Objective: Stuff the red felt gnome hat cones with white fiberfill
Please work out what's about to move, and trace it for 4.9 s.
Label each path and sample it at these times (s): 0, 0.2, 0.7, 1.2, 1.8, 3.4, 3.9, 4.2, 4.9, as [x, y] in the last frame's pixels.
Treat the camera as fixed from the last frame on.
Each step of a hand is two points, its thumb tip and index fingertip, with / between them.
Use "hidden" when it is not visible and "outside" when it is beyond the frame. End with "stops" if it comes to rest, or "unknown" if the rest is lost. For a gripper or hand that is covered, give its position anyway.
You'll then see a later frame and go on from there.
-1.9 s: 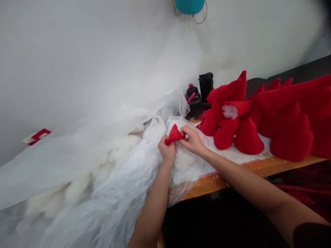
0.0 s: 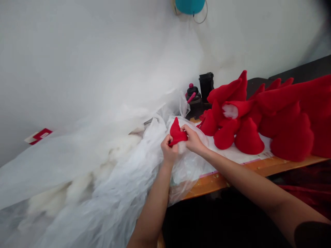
red felt hat cone: [177, 133] [182, 129] [179, 132] [177, 136] [178, 136] [164, 140] [175, 145] [178, 145] [175, 139]
left hand: [178, 142]/[172, 145] [187, 144]/[178, 136] [174, 145]/[171, 146] [177, 140]/[173, 142] [181, 142]/[174, 137] [149, 132]/[156, 136] [175, 136]/[174, 138] [178, 137]/[174, 135] [176, 136]/[179, 131]
right hand: [181, 141]/[183, 134] [185, 136]/[189, 131] [188, 140]/[186, 129] [185, 141]/[183, 134] [184, 140]/[178, 131] [173, 148]/[175, 145] [177, 143]/[166, 146] unknown

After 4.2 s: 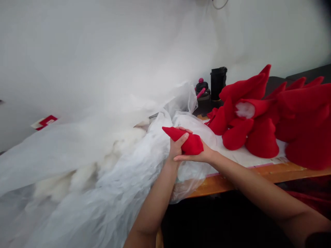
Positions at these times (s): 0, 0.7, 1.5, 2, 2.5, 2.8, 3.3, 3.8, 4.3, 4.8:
red felt hat cone: [186, 141] [183, 135] [180, 135] [176, 136] [181, 132] [181, 127] [184, 130] [181, 128] [183, 128] [186, 126]
left hand: [187, 133]/[182, 131] [184, 132]/[187, 127] [186, 134]/[186, 132] [172, 127]/[175, 128] [172, 126]/[170, 124] [182, 133]/[175, 125] [175, 131]/[179, 137] [182, 132]/[177, 127] [181, 137]/[179, 136] [183, 137]/[181, 135]

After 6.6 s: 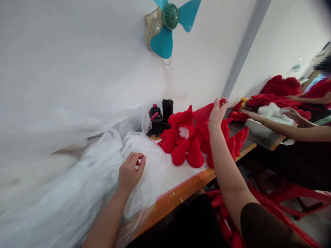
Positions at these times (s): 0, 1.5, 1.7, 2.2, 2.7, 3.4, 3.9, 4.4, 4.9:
red felt hat cone: [222, 103] [201, 119] stops
red felt hat cone: hidden hidden hidden [123, 156] [128, 153] [138, 148] [128, 156] [132, 157] [140, 159]
flat red felt hat cone: hidden hidden hidden [130, 179] [139, 182] stops
left hand: [144, 158]/[144, 159] [147, 160]/[147, 162] [143, 158]/[143, 159] [123, 155]/[117, 153] unknown
right hand: [219, 99]/[221, 98] [145, 131]/[146, 131] [150, 125]/[148, 123] [132, 154]/[129, 150] [137, 155]/[135, 146] [137, 153]/[142, 148] [138, 155]/[136, 149] [141, 161]/[134, 150] [140, 161]/[136, 152]

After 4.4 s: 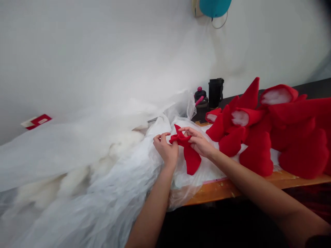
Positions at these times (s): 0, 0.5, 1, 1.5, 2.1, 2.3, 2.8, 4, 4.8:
red felt hat cone: [179, 137] [186, 140] [187, 142] [186, 143] [179, 141] [177, 141] [176, 142] [179, 143] [186, 137]
left hand: [172, 140]/[172, 135] [186, 143]/[181, 138] [191, 144]/[185, 138] [183, 146]/[185, 144] [175, 144]/[175, 141] [174, 144]/[173, 142] [173, 144]/[171, 143] [177, 143]/[175, 143] [156, 156]/[154, 160]
right hand: [187, 141]/[181, 131] [187, 141]/[183, 133] [187, 141]/[185, 137] [185, 142]/[189, 141] [179, 142]/[183, 141] [179, 143]/[182, 142] [176, 143]/[180, 143] [180, 145]/[180, 146] [188, 133]/[190, 137]

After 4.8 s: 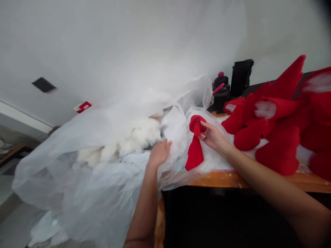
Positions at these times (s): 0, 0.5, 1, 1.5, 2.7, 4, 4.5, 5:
red felt hat cone: [197, 125] [197, 126] [194, 126] [195, 125] [198, 126] [194, 123] [191, 127] [188, 130]
left hand: [168, 141]/[166, 144] [160, 138]/[161, 134] [173, 116]/[172, 115] [171, 129]/[164, 126] [198, 124]/[193, 124] [192, 123]/[190, 122] [193, 124]/[192, 124] [192, 122]/[191, 126]
right hand: [200, 122]/[201, 126] [198, 126]/[201, 125] [198, 129]/[195, 126] [200, 128]/[195, 123] [199, 124]/[202, 121] [200, 122]/[198, 120] [197, 120]/[194, 132] [194, 139]/[195, 137]

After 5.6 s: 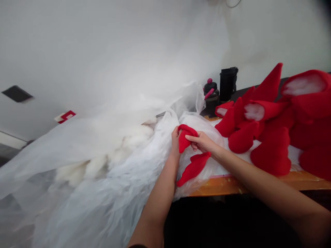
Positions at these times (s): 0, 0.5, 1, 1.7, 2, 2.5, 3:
right hand: [185, 137]/[188, 140] [188, 138]/[188, 141] [188, 138]/[192, 138] [187, 137]/[189, 134] [185, 140]/[186, 136] [186, 149]/[193, 149] [188, 131]/[191, 135]

